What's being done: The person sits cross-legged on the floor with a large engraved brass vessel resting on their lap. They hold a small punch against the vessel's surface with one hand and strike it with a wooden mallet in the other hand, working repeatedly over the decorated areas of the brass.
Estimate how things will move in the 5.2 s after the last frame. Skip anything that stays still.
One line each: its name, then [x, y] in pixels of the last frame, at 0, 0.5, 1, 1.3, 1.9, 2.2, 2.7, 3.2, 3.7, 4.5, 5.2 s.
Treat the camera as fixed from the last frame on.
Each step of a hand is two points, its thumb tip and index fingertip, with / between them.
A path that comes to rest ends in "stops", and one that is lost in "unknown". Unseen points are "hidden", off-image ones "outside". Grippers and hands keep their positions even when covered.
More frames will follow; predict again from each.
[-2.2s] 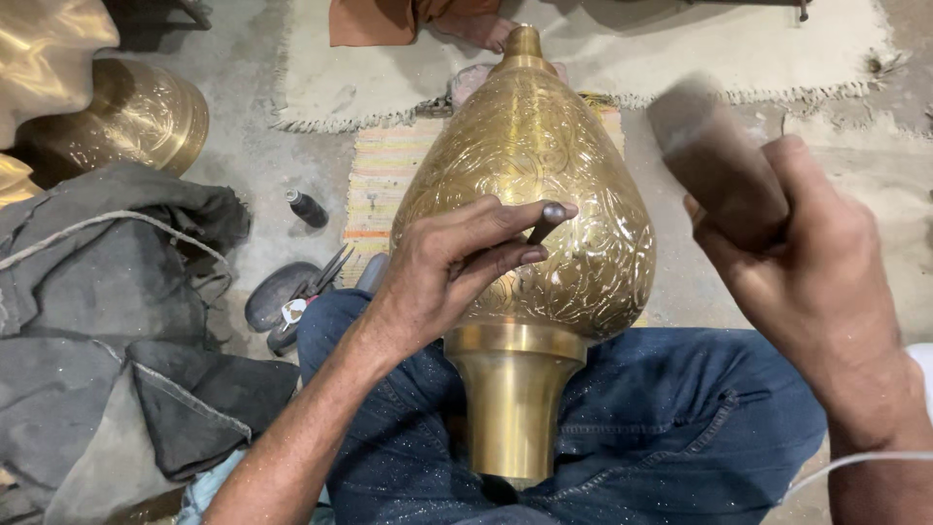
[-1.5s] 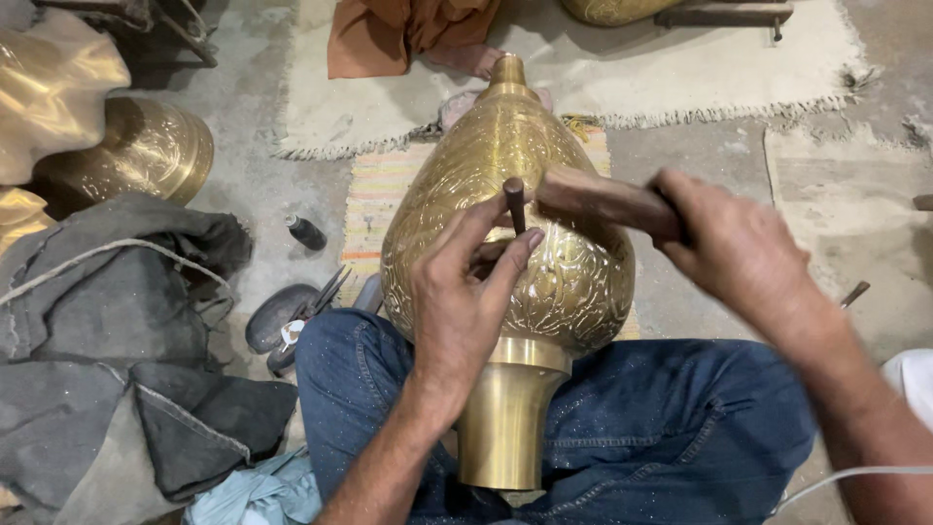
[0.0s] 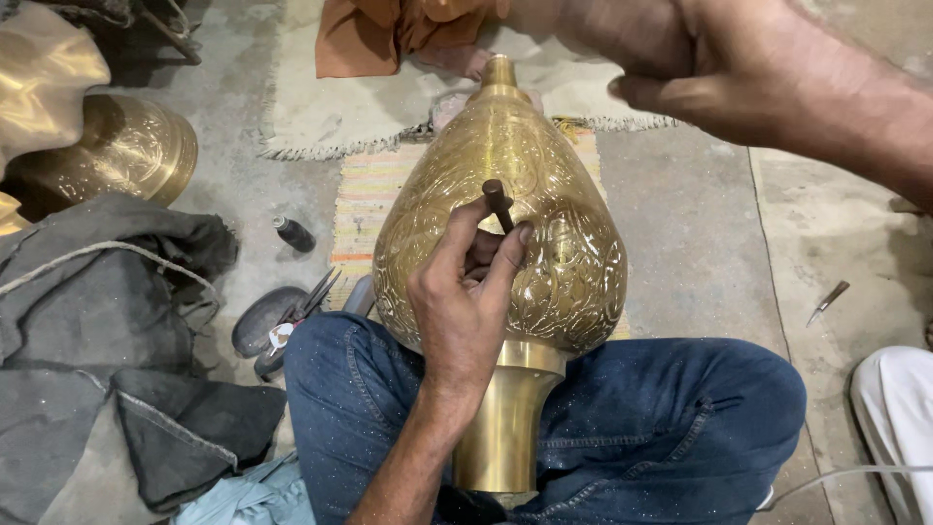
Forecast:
small metal punch: [500, 206] [504, 204] [508, 202] [511, 203] [514, 201] [515, 202] [515, 206] [513, 203] [520, 208] stops
wooden stick mallet: [634, 32] [659, 42] [636, 50] [614, 126] [620, 50] [626, 73] [613, 126] [615, 98] [619, 61] [628, 72] [662, 69]
right hand: [639, 105]/[641, 64] [649, 114]/[674, 93] [643, 124]/[664, 97] [655, 123]/[655, 85] [655, 110]/[683, 98] [663, 117]/[669, 88] [655, 143]/[661, 106] [643, 154]/[633, 99] [659, 130]/[669, 95] [650, 155]/[653, 101] [646, 136]/[659, 106]

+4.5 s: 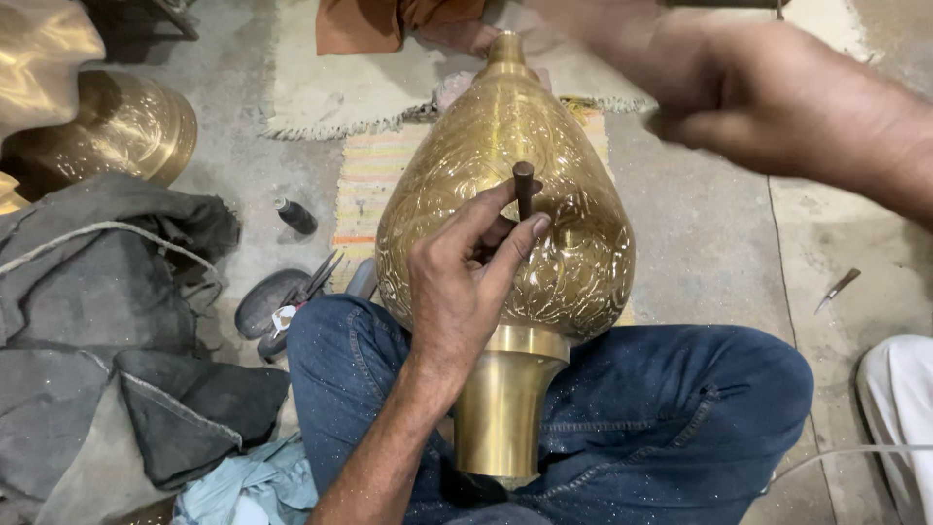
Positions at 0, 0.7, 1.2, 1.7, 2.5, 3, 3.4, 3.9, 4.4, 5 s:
wooden stick mallet: [641, 47] [678, 43] [658, 54] [662, 46] [613, 127] [619, 116] [616, 130] [662, 57] [634, 61] [605, 119]
left hand: [534, 228]/[520, 193] [534, 227]/[520, 189] [534, 228]/[519, 199] [531, 225]/[517, 190] [536, 233]/[518, 214] [531, 230]/[517, 213] [534, 237]/[518, 200] [524, 229]/[509, 194] [531, 231]/[516, 203] [534, 237]/[522, 203]
right hand: [662, 135]/[667, 78] [658, 115]/[673, 83] [645, 126]/[661, 94] [645, 116]/[663, 78] [664, 135]/[665, 97] [665, 117]/[671, 89] [654, 131]/[672, 105] [641, 121]/[653, 67] [655, 138]/[682, 121] [663, 128]/[675, 98]

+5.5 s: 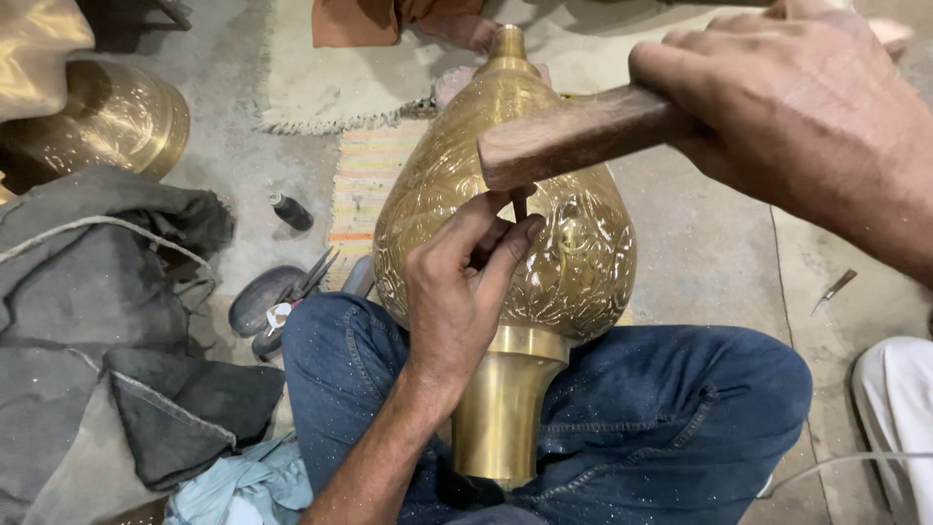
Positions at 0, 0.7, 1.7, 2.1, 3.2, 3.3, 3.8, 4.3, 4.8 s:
small metal punch: [520, 203] [524, 195] [518, 191] [519, 200] [523, 207] [525, 222] [522, 223] [516, 210] [522, 215]
wooden stick mallet: [612, 125] [612, 132] [610, 94] [614, 119] [652, 58] [601, 149] [602, 145] [595, 121] [593, 91]
left hand: [529, 230]/[516, 193] [534, 231]/[521, 203] [527, 229]/[517, 204] [532, 234]/[519, 208] [531, 242]/[520, 214] [532, 240]/[522, 225] [532, 243]/[518, 219] [526, 244]/[513, 226] [533, 249]/[517, 215]
right hand: [656, 126]/[669, 82] [650, 132]/[661, 111] [657, 116]/[661, 66] [673, 123]/[673, 92] [664, 133]/[682, 102] [659, 142]/[663, 108] [659, 138]/[669, 106] [653, 131]/[671, 100] [646, 139]/[671, 108]

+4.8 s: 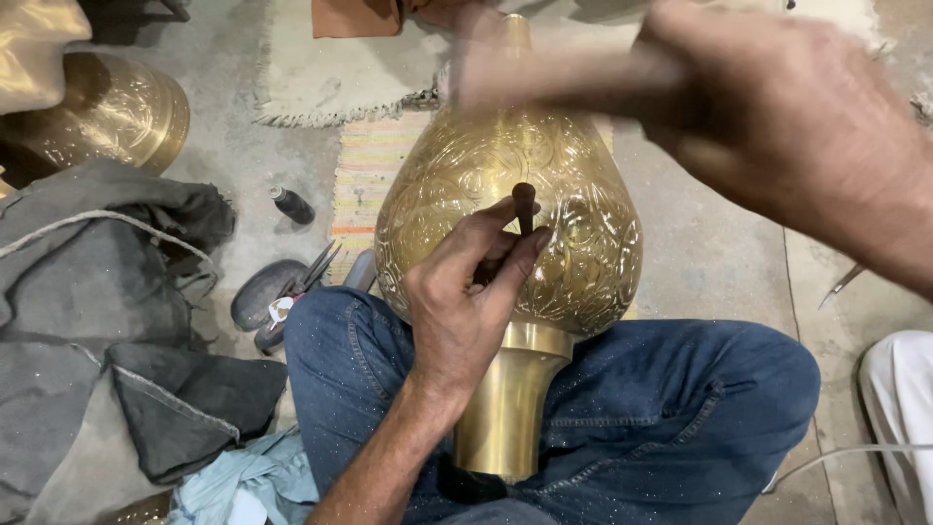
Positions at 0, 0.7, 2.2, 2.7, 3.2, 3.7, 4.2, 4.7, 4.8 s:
small metal punch: [525, 209] [524, 213] [521, 217] [517, 213] [516, 217] [502, 235] [499, 241] [496, 246] [495, 247]
wooden stick mallet: [598, 80] [599, 108] [590, 76] [592, 133] [597, 111] [566, 136] [573, 182] [563, 180] [537, 119]
left hand: [535, 243]/[520, 208] [535, 247]/[519, 219] [530, 251]/[520, 232] [530, 247]/[519, 229] [530, 245]/[513, 230] [521, 259]/[509, 248] [521, 260]/[502, 242] stops
right hand: [652, 130]/[678, 98] [653, 135]/[664, 94] [661, 131]/[656, 81] [661, 130]/[659, 89] [658, 114]/[663, 86] [616, 136]/[648, 108] [638, 151]/[646, 115] [634, 135]/[643, 112] [606, 123]/[628, 101]

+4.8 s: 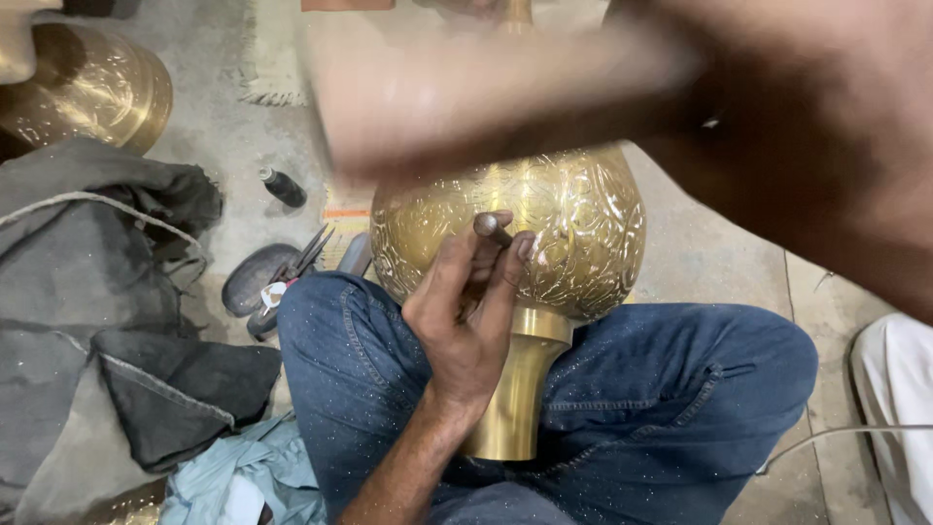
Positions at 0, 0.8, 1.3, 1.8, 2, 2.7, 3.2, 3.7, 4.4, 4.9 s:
small metal punch: [494, 230] hidden hidden [493, 167] [535, 161] [540, 160] [543, 162] [550, 160] stops
wooden stick mallet: [539, 95] [567, 168] [582, 182] [650, 144] [643, 155] [737, 39] [726, 52] [732, 56] [757, 73] [670, 126]
left hand: [517, 248]/[501, 222] [519, 251]/[502, 228] [527, 265]/[511, 239] [506, 203]/[491, 162] [545, 204]/[530, 157] [543, 209]/[529, 160] [543, 209]/[532, 160] [546, 211]/[540, 159] [546, 211]/[546, 159] [547, 209]/[550, 166]
right hand: [612, 100]/[636, 76] [650, 140]/[662, 100] [639, 149]/[663, 109] [688, 165]/[704, 143] [670, 169]/[675, 140] [672, 112]/[696, 86] [676, 133]/[706, 117] [690, 152]/[719, 140] [696, 147]/[714, 124] [701, 162]/[720, 124]

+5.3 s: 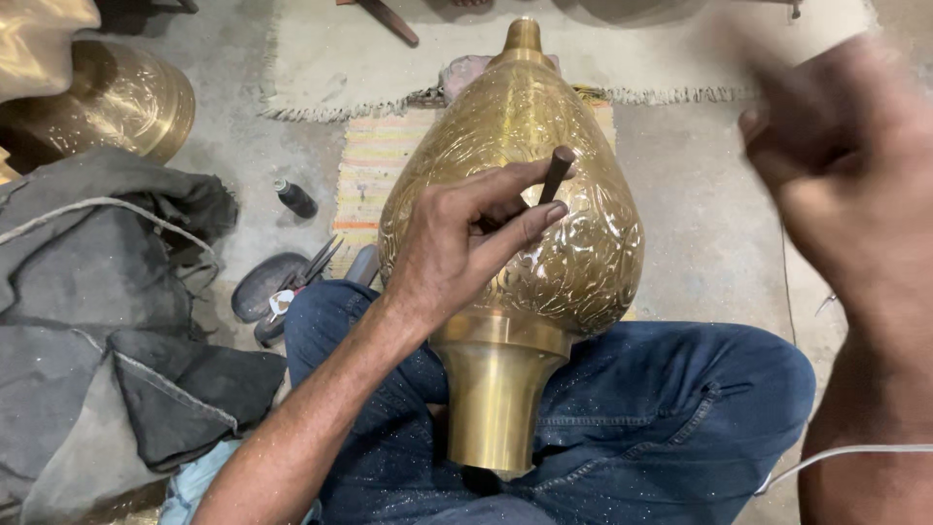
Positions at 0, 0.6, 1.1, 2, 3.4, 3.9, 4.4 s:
wooden stick mallet: [780, 90] [724, 122] [809, 86] [767, 99] [703, 127] [663, 166] [814, 101]
left hand: [548, 222]/[546, 174] [543, 235]/[546, 191] [545, 229]/[552, 187] [545, 230]/[552, 193] [544, 230]/[546, 206] [546, 228]/[553, 185] [542, 229]/[550, 189]
right hand: [741, 144]/[769, 126] [696, 175]/[722, 154] [700, 145]/[742, 144] [697, 176]/[719, 158] [695, 175]/[710, 152] [697, 187]/[699, 172] [713, 144]/[750, 149]

